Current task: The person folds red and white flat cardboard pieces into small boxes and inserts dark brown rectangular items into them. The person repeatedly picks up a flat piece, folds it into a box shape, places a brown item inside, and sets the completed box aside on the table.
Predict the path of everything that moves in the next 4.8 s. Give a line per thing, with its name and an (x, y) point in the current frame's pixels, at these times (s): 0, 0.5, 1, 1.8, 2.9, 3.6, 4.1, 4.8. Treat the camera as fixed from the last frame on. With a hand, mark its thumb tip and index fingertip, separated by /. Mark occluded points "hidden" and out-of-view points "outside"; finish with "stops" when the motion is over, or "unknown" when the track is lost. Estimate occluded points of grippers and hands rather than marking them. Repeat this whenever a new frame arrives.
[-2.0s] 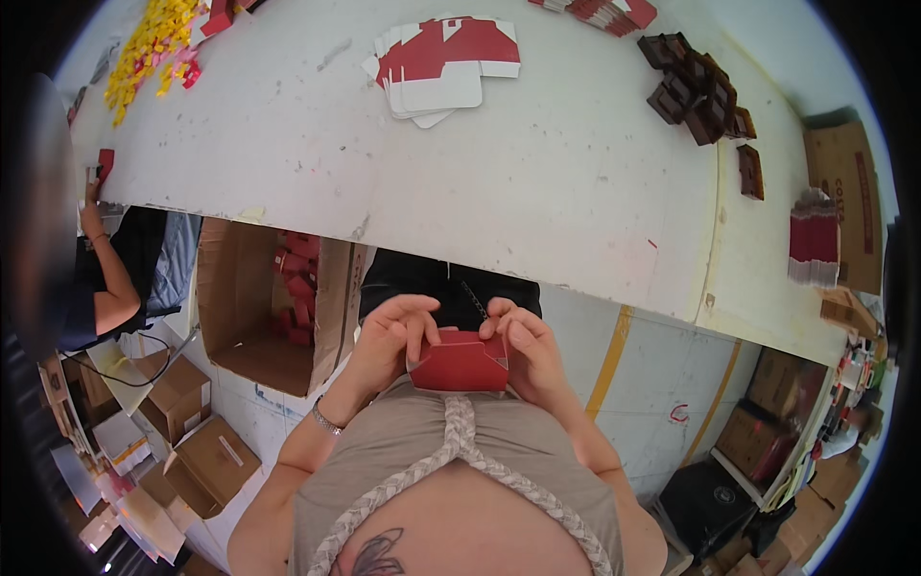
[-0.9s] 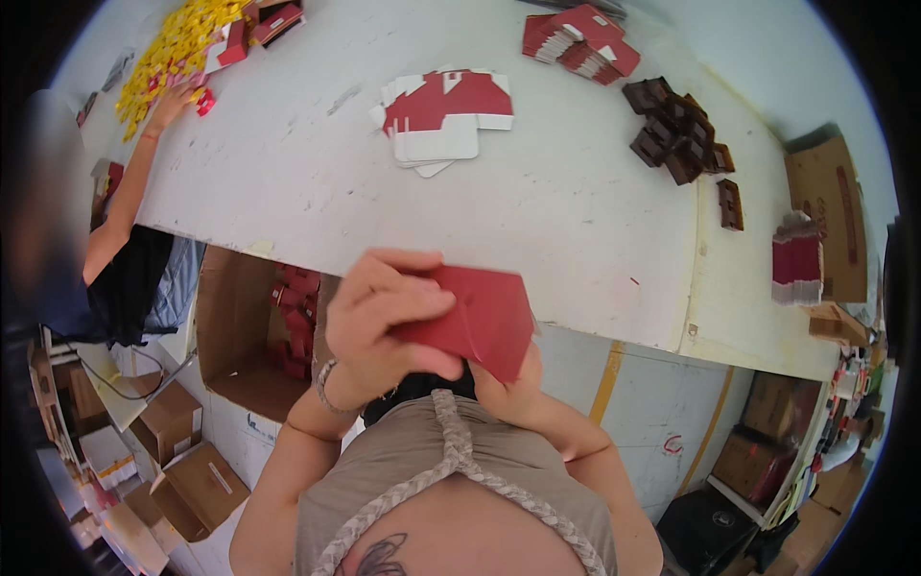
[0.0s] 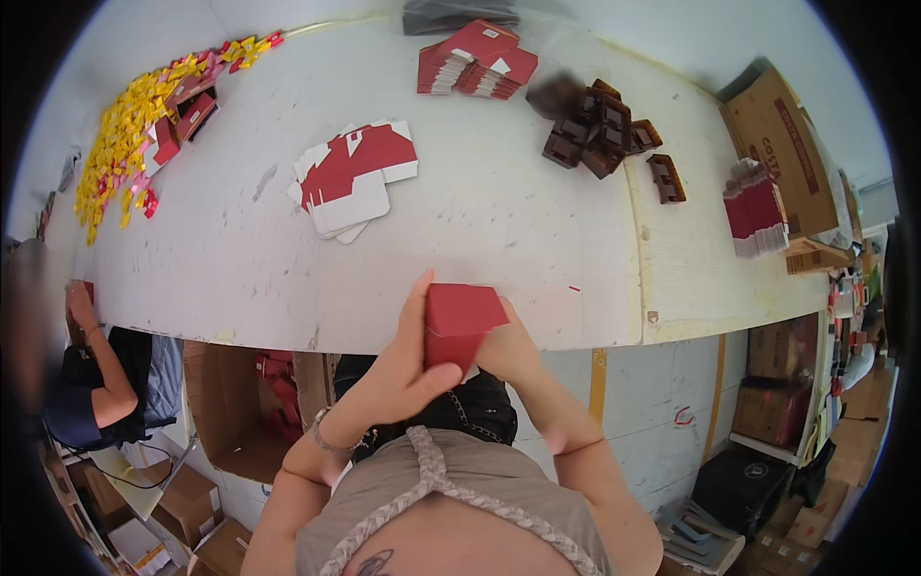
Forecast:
red and white cardboard box: (460, 325) (394, 270) (395, 264) (399, 259) (198, 121) stops
red and white cardboard box: hidden hidden hidden hidden (347, 160) (362, 216) (384, 333) (406, 396)
dark brown plastic tray: hidden (582, 181) (509, 208) (414, 258) (194, 92) stops
dark brown plastic tray: hidden (637, 140) (604, 261) stops
dark brown plastic tray: (566, 143) (537, 147) (422, 198) (422, 198) (547, 151) (586, 169) stops
left hand: (462, 369)/(430, 281) (372, 299)/(350, 249) (380, 298)/(358, 250) (394, 299)/(369, 250) (271, 211)/(226, 180) (327, 195)/(288, 191) (349, 342)/(296, 278) (370, 397)/(353, 348)
right hand: (442, 326)/(436, 309) (589, 197)/(589, 178) (508, 243)/(506, 213) (423, 285)/(399, 263) (453, 165)/(456, 135) (380, 186)/(391, 165) (422, 326)/(423, 287) (433, 404)/(423, 352)

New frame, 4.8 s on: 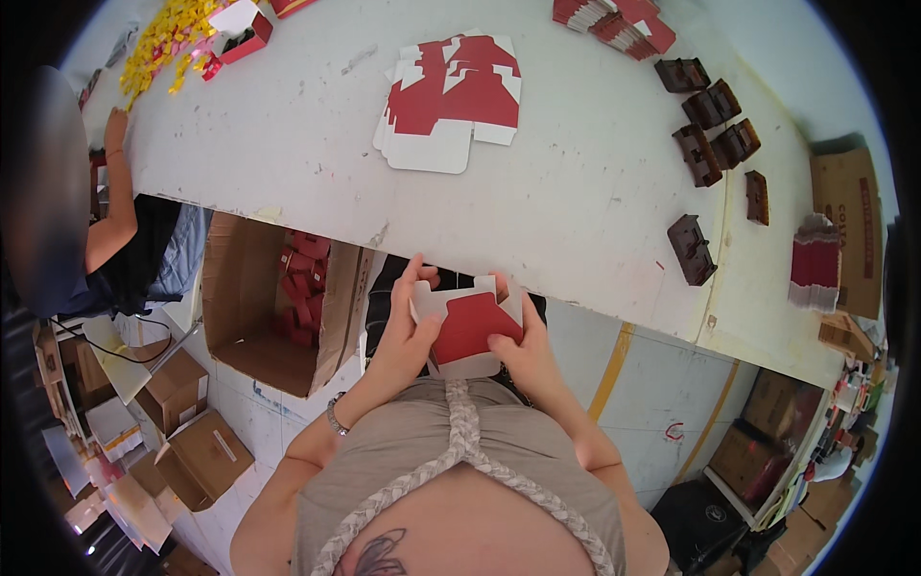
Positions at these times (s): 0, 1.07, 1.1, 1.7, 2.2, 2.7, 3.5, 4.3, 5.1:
red and white cardboard box: (466, 325) (472, 362) (470, 358) (521, 328) (520, 329) (529, 263) (518, 201) (531, 191) outside
dark brown plastic tray: (692, 249) (692, 249) (692, 249) (692, 249) (692, 249) (692, 249) (598, 213) (541, 191) outside
left hand: (421, 317)/(417, 257) (454, 350)/(459, 347) (453, 346)/(461, 340) (502, 394)/(510, 311) (510, 378)/(486, 324) (515, 312)/(480, 204) (510, 236)/(495, 163) (505, 227)/(492, 164) (432, 109)/(388, 75)
right hand: (490, 342)/(492, 281) (479, 347)/(479, 317) (479, 345)/(476, 317) (474, 355)/(486, 296) (483, 331)/(490, 305) (507, 288)/(498, 265) (593, 248)/(588, 214) (580, 227)/(574, 218) (507, 109)/(541, 100)

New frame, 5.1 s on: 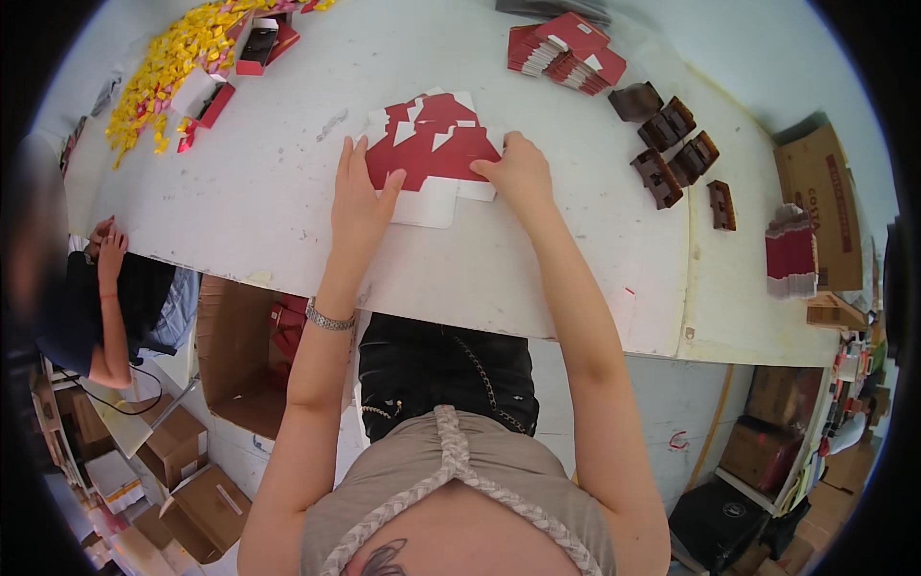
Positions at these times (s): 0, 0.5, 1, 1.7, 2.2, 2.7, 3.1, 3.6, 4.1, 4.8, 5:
red and white cardboard box: (435, 166) (479, 297) (458, 406) (472, 389) (517, 363) (510, 323) (461, 236) (467, 230) (477, 234) (487, 233) (480, 230)
dark brown plastic tray: (656, 179) (656, 179) (656, 179) (656, 179) (656, 179) (656, 179) (628, 181) (560, 240) (473, 242) (487, 235) (479, 236)
left hand: (403, 171)/(361, 140) (421, 273)/(435, 223) (422, 372)/(437, 351) (469, 400)/(470, 376) (513, 418)/(516, 374) (492, 360)/(511, 271) (451, 270)/(432, 219) (455, 263)/(435, 215) (469, 272)/(448, 220) (479, 266)/(459, 214) (470, 266)/(454, 216)
right hand: (472, 162)/(503, 149) (497, 328)/(529, 246) (477, 405)/(497, 404) (490, 372)/(481, 324) (473, 387)/(478, 346) (495, 332)/(492, 310) (628, 193)/(636, 174) (577, 260)/(563, 222) (497, 265)/(470, 250) (502, 267)/(496, 249) (483, 270)/(476, 244)

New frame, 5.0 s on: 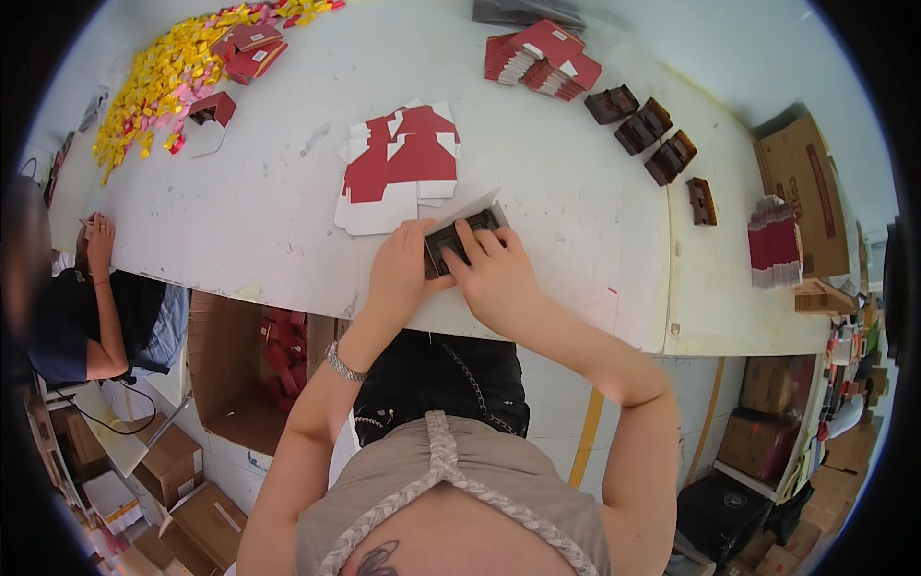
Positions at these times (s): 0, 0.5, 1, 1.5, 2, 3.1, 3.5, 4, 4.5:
red and white cardboard box: (462, 236) (230, 82) stops
red and white cardboard box: (420, 161) (420, 151) (448, 244) (450, 404) (449, 395) (492, 373) (485, 274) (459, 226) (436, 227)
dark brown plastic tray: (701, 202) (701, 202) (701, 202) (701, 202) (701, 202) (701, 202) (701, 202) (676, 158) (550, 225)
dark brown plastic tray: (669, 157) (669, 157) (669, 157) (669, 157) (669, 157) (669, 157) (669, 157) (647, 166) (646, 174)
left hand: (454, 272)/(436, 223) (348, 146)/(296, 93) (417, 218)/(387, 171) (410, 364)/(418, 328) (438, 372)/(432, 362) (496, 439)/(490, 390) (481, 317)/(455, 248) (442, 272)/(419, 217) (424, 266)/(402, 209)
right hand: (467, 275)/(459, 250) (436, 169)/(465, 148) (473, 261)/(469, 216) (482, 371)/(485, 385) (469, 371)/(452, 358) (444, 422)/(417, 357) (515, 260)/(524, 249) (666, 161)/(675, 155) (567, 247)/(575, 234)

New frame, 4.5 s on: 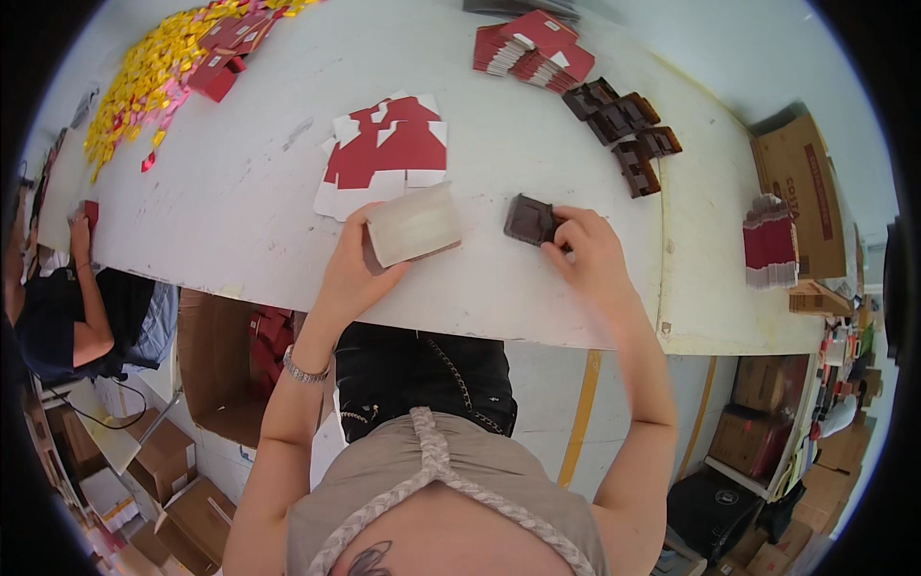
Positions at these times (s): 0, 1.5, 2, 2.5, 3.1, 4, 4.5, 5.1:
red and white cardboard box: (413, 226) (421, 230) (158, 126) (158, 126) (158, 126) (158, 126) hidden hidden
red and white cardboard box: hidden (397, 148) (393, 142) (432, 265) (419, 362) (429, 414) (415, 314) (471, 365)
dark brown plastic tray: (535, 222) (434, 231) hidden hidden hidden hidden hidden hidden
left hand: (405, 265)/(382, 207) (431, 267)/(409, 212) (342, 167)/(283, 118) (391, 218)/(392, 186) (395, 370)/(399, 311) (406, 403)/(408, 406) (417, 327)/(391, 297) (468, 416)/(454, 340)
right hand: (553, 244)/(561, 231) (442, 263)/(432, 233) (423, 157)/(456, 127) (451, 287)/(458, 221) (436, 372)/(469, 303) (447, 395)/(435, 394) (460, 432)/(443, 429) (445, 362)/(442, 333)

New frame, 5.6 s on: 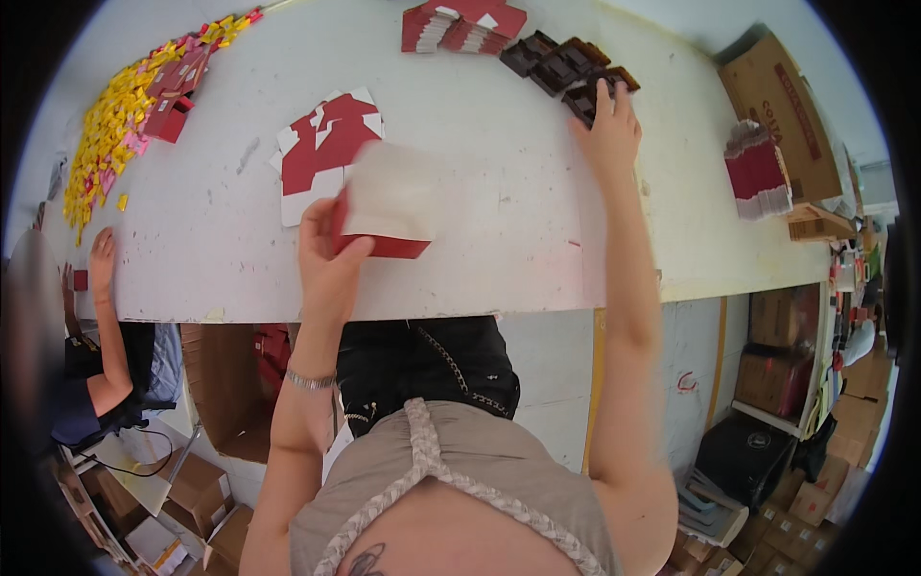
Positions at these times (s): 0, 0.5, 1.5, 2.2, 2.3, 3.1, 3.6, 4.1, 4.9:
red and white cardboard box: (389, 204) (384, 233) (388, 213) (141, 156) stops
red and white cardboard box: hidden hidden (325, 162) (325, 162) (322, 160) (345, 163) (373, 312) (413, 397) (363, 313)
dark brown plastic tray: (590, 104) (486, 184) (356, 223) (151, 144) (151, 144) hidden hidden hidden hidden
left hand: (373, 240)/(332, 189) (379, 263)/(352, 210) (398, 259)/(362, 210) (248, 163)/(181, 154) (251, 161)/(188, 149) (319, 152)/(276, 152) (311, 301)/(320, 245) (364, 362)/(381, 337) (389, 360)/(352, 317)
right hand: (581, 111)/(600, 85) (518, 198)/(502, 158) (432, 223)/(419, 199) (368, 172)/(386, 130) (358, 169)/(380, 126) (382, 158)/(387, 139) (395, 342)/(389, 258) (447, 361)/(436, 350) (432, 393)/(421, 401)

